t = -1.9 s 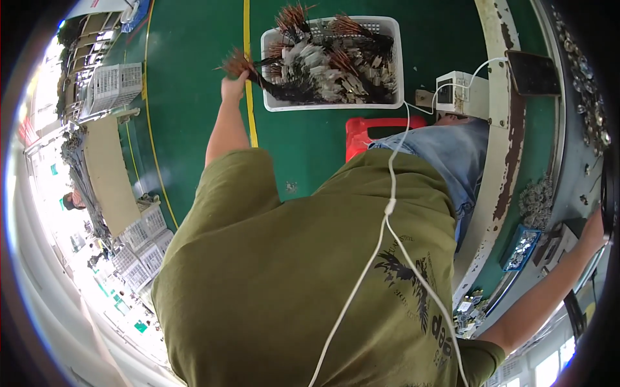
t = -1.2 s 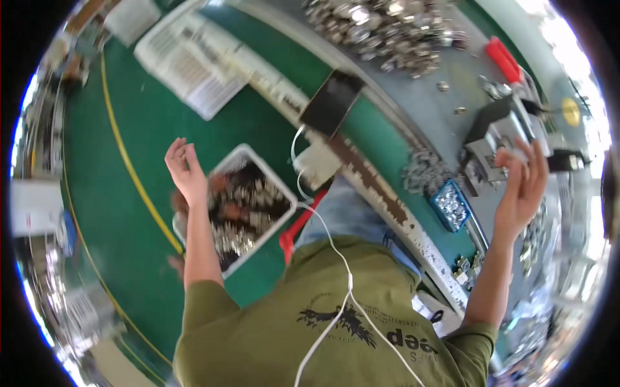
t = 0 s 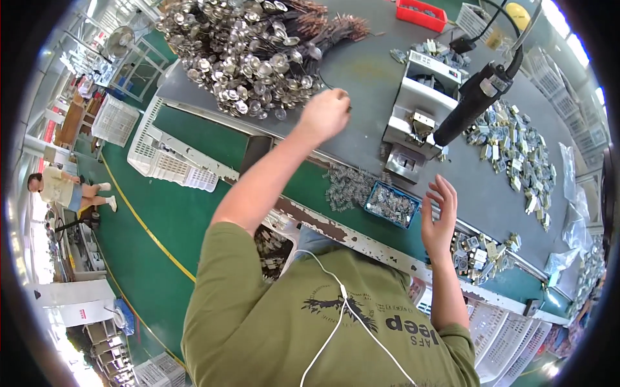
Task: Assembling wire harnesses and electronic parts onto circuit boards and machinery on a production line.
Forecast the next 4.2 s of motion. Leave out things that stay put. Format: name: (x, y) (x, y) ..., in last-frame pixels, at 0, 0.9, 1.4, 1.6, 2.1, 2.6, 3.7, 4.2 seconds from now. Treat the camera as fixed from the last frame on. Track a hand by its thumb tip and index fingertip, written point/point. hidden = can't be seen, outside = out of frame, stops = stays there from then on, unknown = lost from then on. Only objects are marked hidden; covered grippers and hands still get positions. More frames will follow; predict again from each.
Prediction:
left hand: (346, 114)/(343, 103) (353, 116)/(355, 110) (352, 120)/(357, 113) (351, 118)/(357, 113) (357, 162)/(367, 157) (348, 224)/(352, 176) (344, 206)/(349, 178) (342, 199)/(344, 182)
right hand: (429, 198)/(439, 176) (423, 196)/(424, 178) (411, 184)/(413, 173) (412, 181)/(415, 166) (415, 185)/(416, 167) (412, 192)/(416, 174) (383, 201)/(377, 195) (394, 161)/(387, 144)

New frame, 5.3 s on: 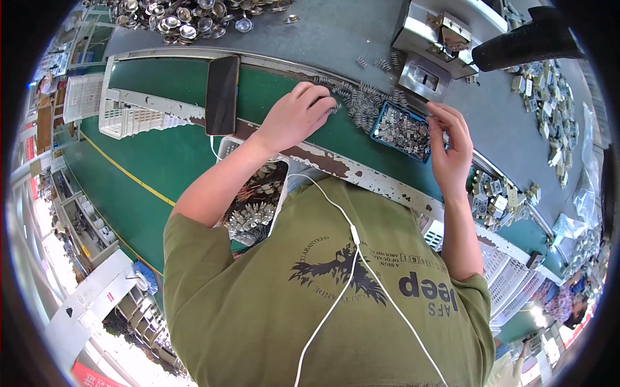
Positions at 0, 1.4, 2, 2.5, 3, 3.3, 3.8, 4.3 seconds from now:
handful of small metal springs: (329, 99) (322, 94) (324, 106) (324, 101) (334, 102) (389, 53) (373, 59) (373, 59)
left hand: (324, 114)/(332, 103) (328, 116)/(322, 83) (335, 113)/(328, 95) (337, 118)/(332, 106) (339, 111)/(330, 103) (399, 59)/(389, 44) (341, 59)/(346, 43) (345, 89)/(353, 72)

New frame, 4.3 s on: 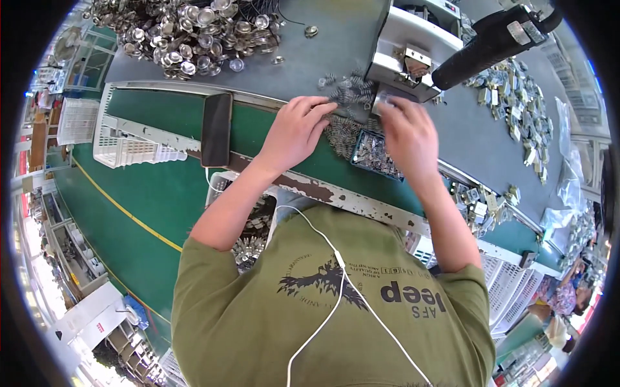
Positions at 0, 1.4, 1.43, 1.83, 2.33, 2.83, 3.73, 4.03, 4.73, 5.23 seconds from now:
left hand: (326, 122)/(333, 106) (291, 162)/(288, 140) (291, 162)/(288, 140) (294, 166)/(290, 143) (281, 157)/(282, 137) (235, 2)/outside (266, 4)/outside outside outside outside
right hand: (385, 119)/(378, 106) outside outside outside outside outside outside outside outside outside

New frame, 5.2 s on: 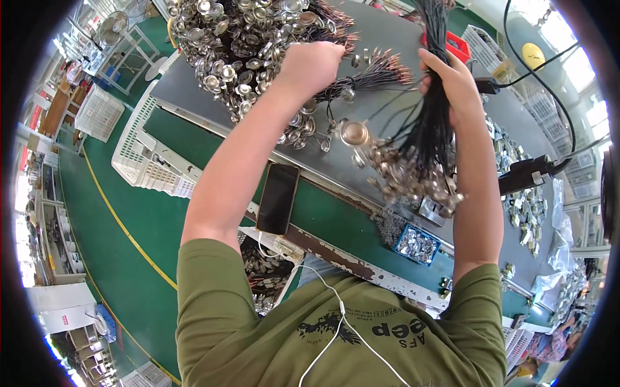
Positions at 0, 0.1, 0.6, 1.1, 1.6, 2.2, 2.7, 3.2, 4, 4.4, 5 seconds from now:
black wire bundle with round metal caps: (433, 116) (446, 120) (458, 130) (472, 132) (461, 132) (423, 135) (345, 119) (421, 147) (430, 169) (392, 147) (315, 135)
black wire bundle with round metal caps: (344, 86) (361, 82) (339, 85) (316, 39) hidden hidden hidden hidden hidden hidden hidden
left hand: (338, 63)/(343, 57) (344, 78)/(342, 65) (346, 94)/(343, 83) (331, 30)/(326, 23) (434, 155)/(428, 103) (353, 117)/(349, 88) outside (462, 92)/(431, 7) (350, 148)/(361, 130) (460, 46)/(419, 9) outside
right hand: (422, 51)/(425, 57) (434, 56)/(436, 64) (456, 67)/(458, 78) (488, 69)/(487, 48) (489, 54)/(486, 42) (399, 71)/(399, 53) (333, 173)/(335, 139) (423, 79)/(414, 64) (457, 128)/(420, 40) (362, 105)/(367, 91) (360, 168)/(352, 148)

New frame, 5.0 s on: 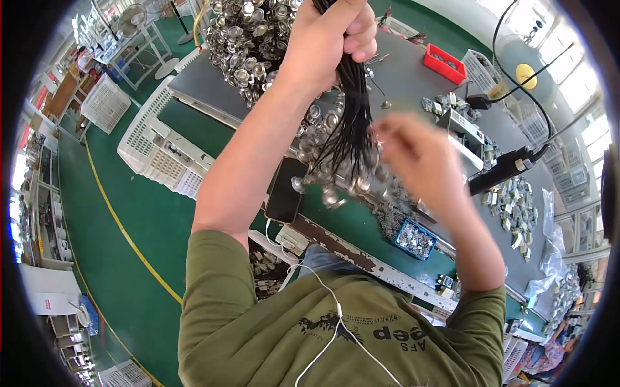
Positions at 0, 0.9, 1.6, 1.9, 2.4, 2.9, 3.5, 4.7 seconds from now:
black wire bundle with round metal caps: (354, 97) (391, 149) (361, 105) (390, 135) (435, 169) (435, 184) (436, 126) (415, 106)
left hand: outside/(370, 7) (443, 17)/(472, 72) outside/(367, 5) (456, 7)/(440, 29) (391, 147)/(389, 136) (382, 145)/(389, 131) (362, 117)/(367, 105) (369, 81)/(363, 76)
right hand: (375, 141)/(370, 125) (352, 140)/(335, 127) (374, 152)/(388, 121) (376, 90)/(370, 74) (510, 138)/(492, 101) (494, 135)/(508, 134) (448, 67)/(435, 61) (408, 65)/(408, 67)

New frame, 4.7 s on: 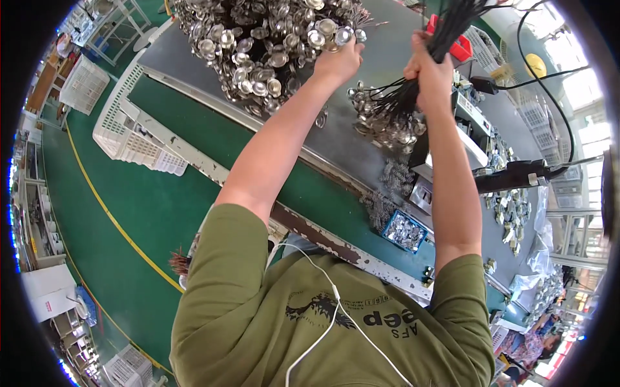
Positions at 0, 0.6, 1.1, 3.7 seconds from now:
black wire bundle with round metal caps: (417, 82) (447, 98) (398, 101) (359, 118)
left hand: (361, 47)/(354, 41) (346, 75)/(345, 62) (367, 33)/(361, 4) outside
right hand: (412, 34)/(411, 35) (469, 32)/(446, 37) (358, 93)/(352, 101) (318, 117)/(318, 115)

